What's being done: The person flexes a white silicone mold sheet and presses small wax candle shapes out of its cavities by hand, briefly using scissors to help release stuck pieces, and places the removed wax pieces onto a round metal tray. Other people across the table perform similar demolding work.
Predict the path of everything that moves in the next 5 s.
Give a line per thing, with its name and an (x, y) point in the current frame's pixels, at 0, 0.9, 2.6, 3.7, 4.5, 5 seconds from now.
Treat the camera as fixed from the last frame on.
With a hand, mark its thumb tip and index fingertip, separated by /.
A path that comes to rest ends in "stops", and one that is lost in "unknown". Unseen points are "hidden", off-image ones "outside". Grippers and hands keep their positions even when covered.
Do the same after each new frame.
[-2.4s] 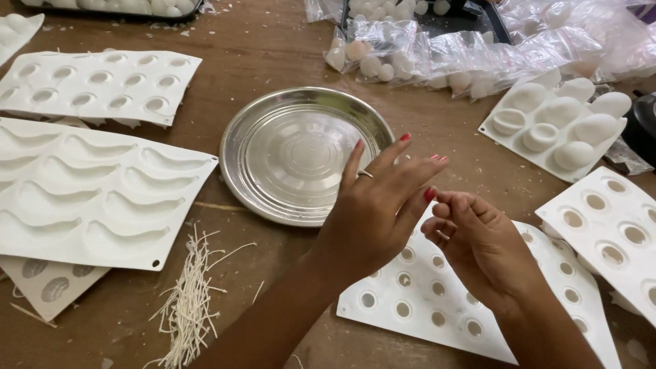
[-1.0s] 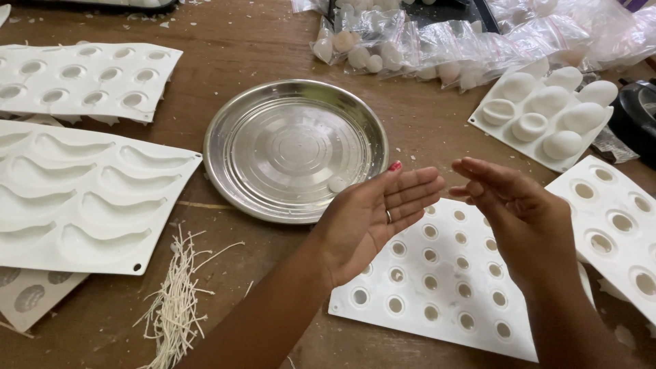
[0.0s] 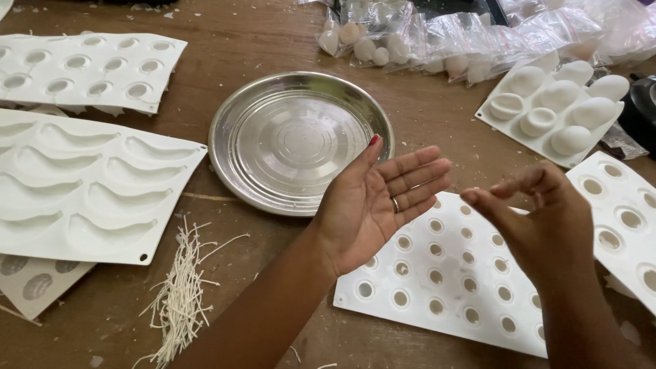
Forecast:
white silicone mold with large round cavities: (623, 223) (623, 223) (623, 223) (623, 223) (588, 191) (617, 216)
left hand: (374, 139)/(435, 156) (387, 136)/(419, 137) unknown
right hand: (477, 197)/(494, 190) (438, 190)/(447, 177) (583, 87)/(569, 95) (426, 247)/(428, 229) (532, 225)/(539, 223) (573, 230)/(581, 249)

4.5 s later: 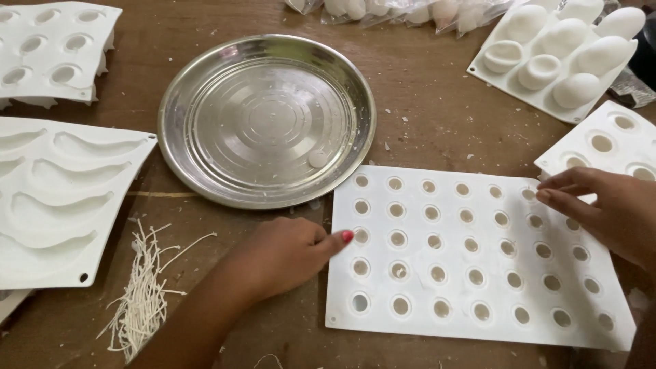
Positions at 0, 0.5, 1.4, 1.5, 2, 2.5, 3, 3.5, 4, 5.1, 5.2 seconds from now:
white silicone mold with small round cavities: (472, 249) (474, 245) (408, 251) (407, 251) (397, 246) (407, 244) (409, 252) (405, 247) (411, 243) (407, 248) (406, 247)
white silicone mold with large round cavities: (610, 154) (640, 180) (647, 176) stops
blue-handled scissors: hidden outside outside outside (521, 366) outside outside (434, 368) (432, 366) outside outside
left hand: (355, 244)/(319, 265) (318, 196)/(303, 215) (282, 228)/(257, 246) (279, 222)/(256, 239) (267, 210)/(255, 228) (269, 217)/(257, 225) (410, 307)/(412, 289) (299, 213)/(279, 225) (290, 225)/(271, 212) (288, 232)/(270, 212) (287, 233)/(269, 212)
right hand: (543, 197)/(550, 194) (590, 199)/(597, 219) (613, 291)/(594, 264) (579, 294)/(558, 264) (568, 306)/(565, 281) outside (488, 332)/(476, 278) outside/(457, 327) outside/(468, 321) outside/(451, 332) outside/(447, 328)

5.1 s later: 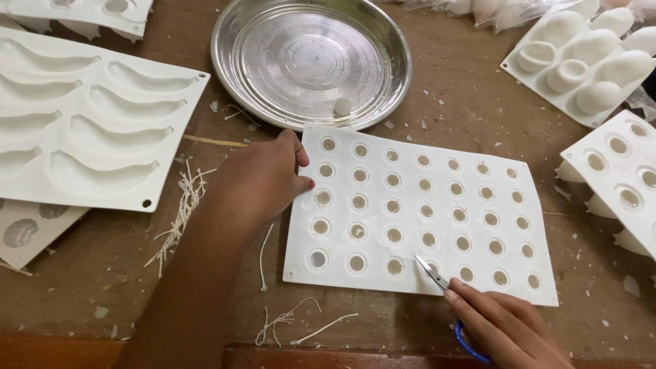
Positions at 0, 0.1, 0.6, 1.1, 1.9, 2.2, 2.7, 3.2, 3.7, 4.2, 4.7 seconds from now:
blue-handled scissors: (451, 295) (451, 293) (449, 289) (455, 278) (445, 268) (438, 295) (421, 252) (410, 242) (404, 265) (381, 288) (380, 292)
right hand: (458, 336)/(450, 293) (458, 336)/(447, 289) (459, 338)/(449, 291) (470, 318)/(460, 272) (454, 309)/(448, 263) (452, 337)/(440, 291) (429, 287)/(420, 249) (420, 275)/(412, 233) (413, 305)/(406, 258) (394, 330)/(383, 282) (394, 336)/(382, 288)

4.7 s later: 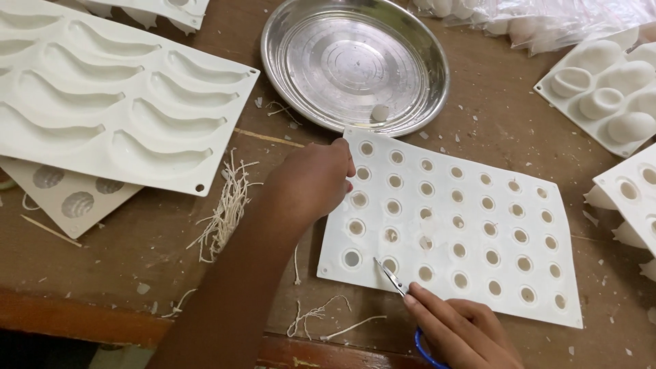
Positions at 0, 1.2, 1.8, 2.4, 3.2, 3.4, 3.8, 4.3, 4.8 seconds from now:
white silicone mold with small round cavities: (455, 223) (454, 224) (456, 221) (464, 227) (479, 207) (489, 212) (497, 204) (493, 198) (490, 195)
blue-handled scissors: (407, 296) (411, 273) (503, 271) (585, 274) (582, 278) stops
small white wax ball: hidden hidden hidden hidden hidden hidden (432, 224) (418, 214) (412, 215)
left hand: (348, 183)/(343, 171) (343, 179)/(344, 172) (348, 192)/(342, 178) (350, 219)/(334, 218) (378, 213)/(369, 217) (397, 213)/(390, 216) (419, 212)/(410, 213) (417, 199)/(409, 217) (402, 198)/(407, 218)
right hand: (419, 341)/(410, 292) (422, 323)/(414, 275) (494, 286)/(496, 260) (564, 274)/(582, 260) (554, 207)/(547, 196) (468, 303)/(449, 320) (467, 241)/(415, 234) (442, 218)/(428, 214) (434, 217)/(429, 211)

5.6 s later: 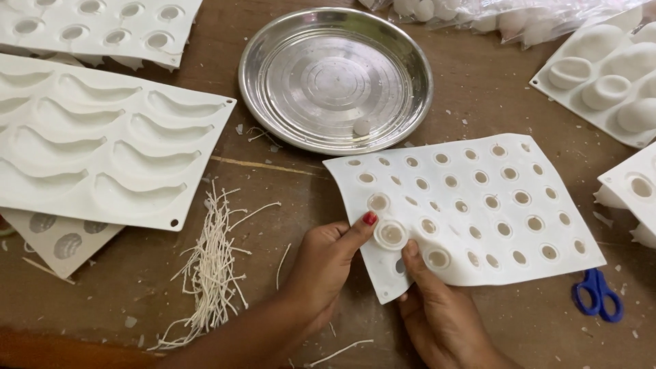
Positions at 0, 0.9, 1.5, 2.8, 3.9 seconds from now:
small white wax ball: (391, 234) (388, 222) (389, 222) (401, 218) (401, 227)
left hand: (370, 217)/(384, 237) (370, 205)/(385, 225) (370, 202)/(386, 222) (379, 199)/(394, 214) (384, 207)/(396, 228)
right hand: (409, 243)/(419, 230) (412, 233)/(414, 217) (409, 235)/(412, 215) (417, 235)/(401, 223) (430, 261)/(437, 231)

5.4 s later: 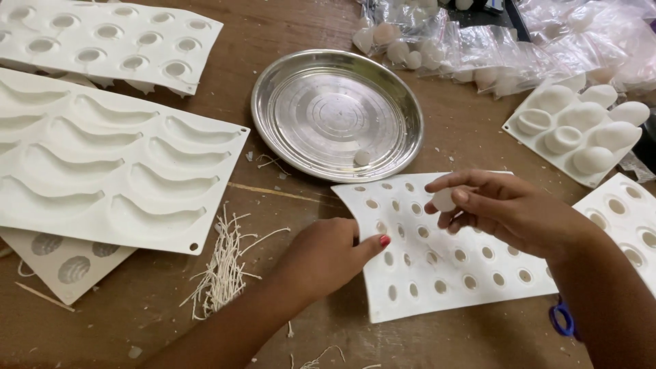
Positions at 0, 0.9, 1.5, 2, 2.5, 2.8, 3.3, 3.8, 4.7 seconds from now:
white silicone mold with small round cavities: (456, 246) (434, 239) (431, 237) (442, 230) (448, 230) (461, 245) (474, 239) (482, 236) (473, 234)
small white wax ball: (444, 200) (381, 155) stops
left hand: (384, 241)/(356, 261) (361, 246)/(326, 260) (361, 244)/(326, 260) (349, 228)/(319, 242) (353, 211)/(335, 223) (367, 215)/(358, 221) (378, 225)/(374, 224) (388, 226)/(386, 224) (378, 228)/(382, 253)
right hand: (454, 197)/(431, 194) (375, 160)/(364, 146) (391, 160)/(371, 148) (569, 73)/(557, 78) unknown

